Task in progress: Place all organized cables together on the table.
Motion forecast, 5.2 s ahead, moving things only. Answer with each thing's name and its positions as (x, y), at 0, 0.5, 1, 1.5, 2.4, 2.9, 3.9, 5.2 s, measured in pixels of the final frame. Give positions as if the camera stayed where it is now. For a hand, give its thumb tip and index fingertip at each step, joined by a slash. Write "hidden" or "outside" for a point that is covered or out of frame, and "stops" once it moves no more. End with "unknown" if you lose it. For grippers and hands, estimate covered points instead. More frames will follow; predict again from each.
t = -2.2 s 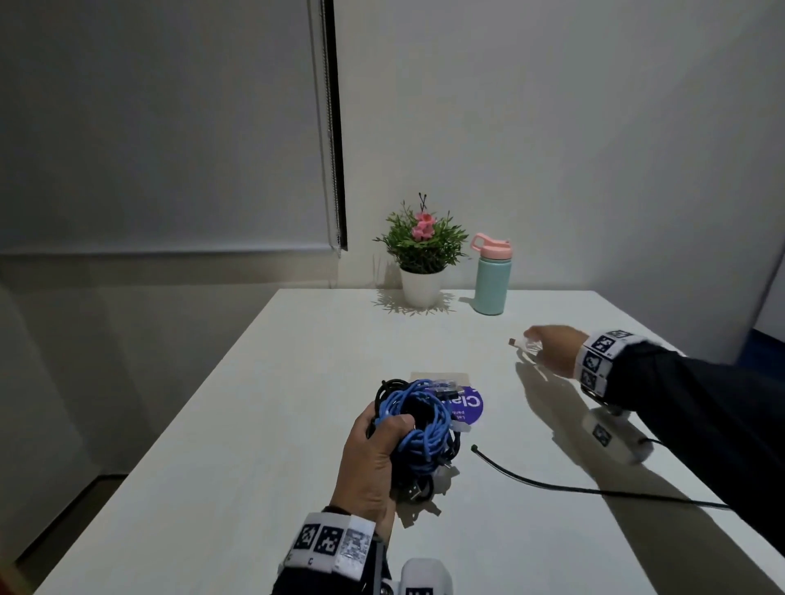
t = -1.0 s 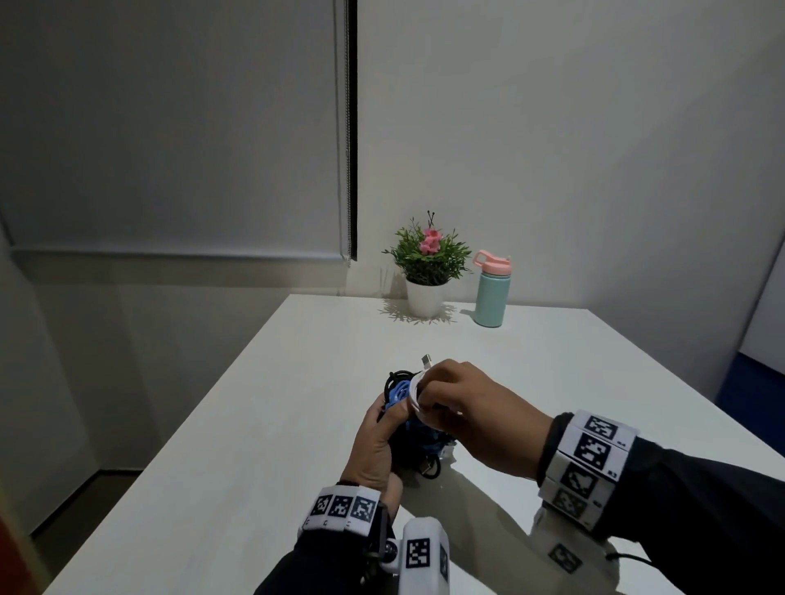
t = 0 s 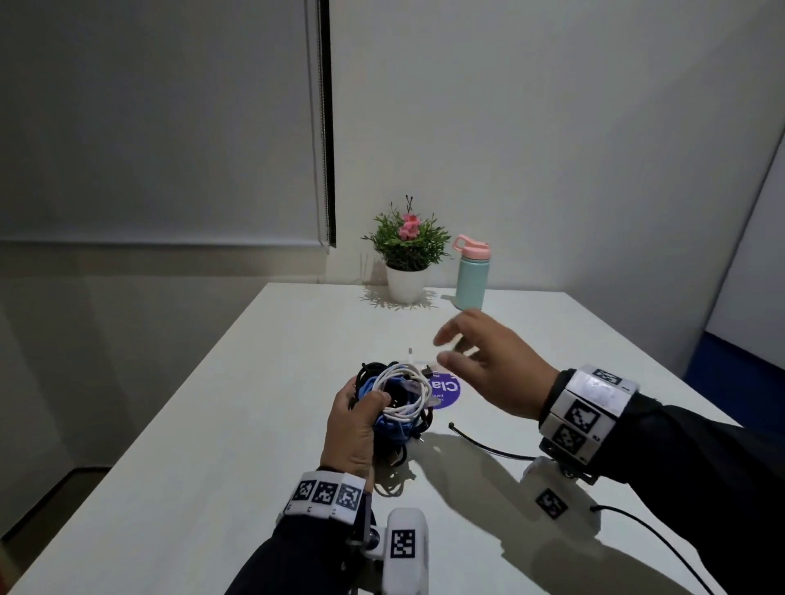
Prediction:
bundle of black and blue coiled cables: (394, 411) (394, 412) (393, 407) (423, 404) (460, 395) (467, 409) (452, 400) (442, 397)
coiled white cable: (404, 390) (404, 390) (406, 385) (447, 384) (499, 375) (517, 405) (505, 414) (503, 409)
long black zip tie: (521, 458) (491, 422) (511, 259) (518, 311) (561, 331) (547, 372) (547, 373) (520, 372)
left hand: (390, 399)/(386, 375) (392, 396)/(386, 375) (395, 388)/(363, 371) (430, 382)/(377, 370) (451, 366)/(434, 370) (447, 414)/(439, 373) (418, 398)/(420, 365) (385, 379)/(393, 358)
right hand: (437, 352)/(437, 347) (515, 426)/(513, 428) (522, 235)/(522, 244) (502, 317)/(518, 311) (503, 361)/(507, 361) (507, 390)/(506, 393) (508, 376)/(497, 392) (516, 348)/(499, 361)

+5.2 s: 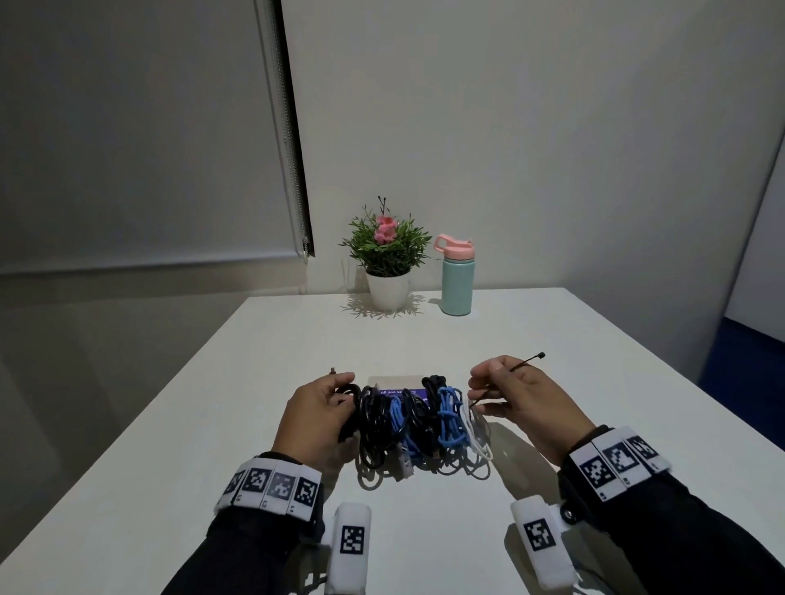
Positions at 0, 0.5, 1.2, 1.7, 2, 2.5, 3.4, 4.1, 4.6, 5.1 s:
bundle of black and blue coiled cables: (408, 421) (409, 423) (407, 429) (408, 430) (409, 432) (409, 436) (411, 437) (415, 440) (409, 433) (408, 441)
coiled white cable: (477, 432) (479, 427) (478, 428) (469, 419) (464, 424) (456, 430) (453, 428) hidden hidden hidden
long black zip tie: (481, 395) (484, 403) (478, 402) (454, 384) (439, 372) (414, 382) (413, 389) (408, 388) (405, 387) (420, 385)
left hand: (347, 403)/(356, 378) (353, 414)/(346, 401) (336, 393)/(347, 377) (377, 369)/(377, 374) (395, 384)/(397, 377) (402, 393)/(410, 383) (407, 394)/(418, 386) (416, 387)/(416, 385) (389, 406)/(389, 403) (403, 411)/(389, 406)
right hand: (489, 361)/(471, 377) (497, 373)/(493, 398) (498, 370)/(481, 382) (443, 366)/(429, 363) (436, 374)/(426, 377) (426, 383)/(424, 383) (419, 389)/(421, 396) (411, 384)/(424, 403) (425, 363)/(426, 369) (408, 379)/(406, 409)

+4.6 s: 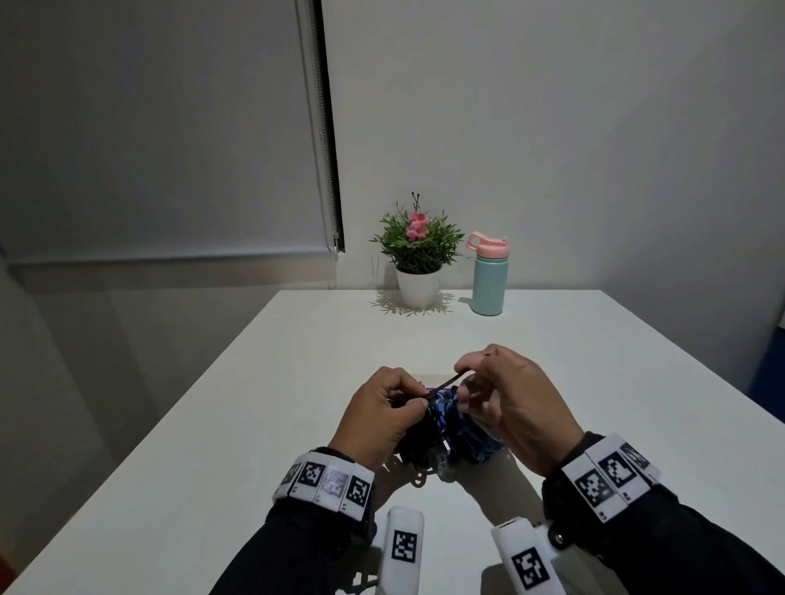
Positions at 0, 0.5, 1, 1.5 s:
bundle of black and blue coiled cables: (445, 432) (444, 440) (433, 443) (428, 443)
right hand: (464, 362)/(464, 368) (445, 377)/(443, 407) (426, 382)/(423, 398) (432, 383)/(416, 394)

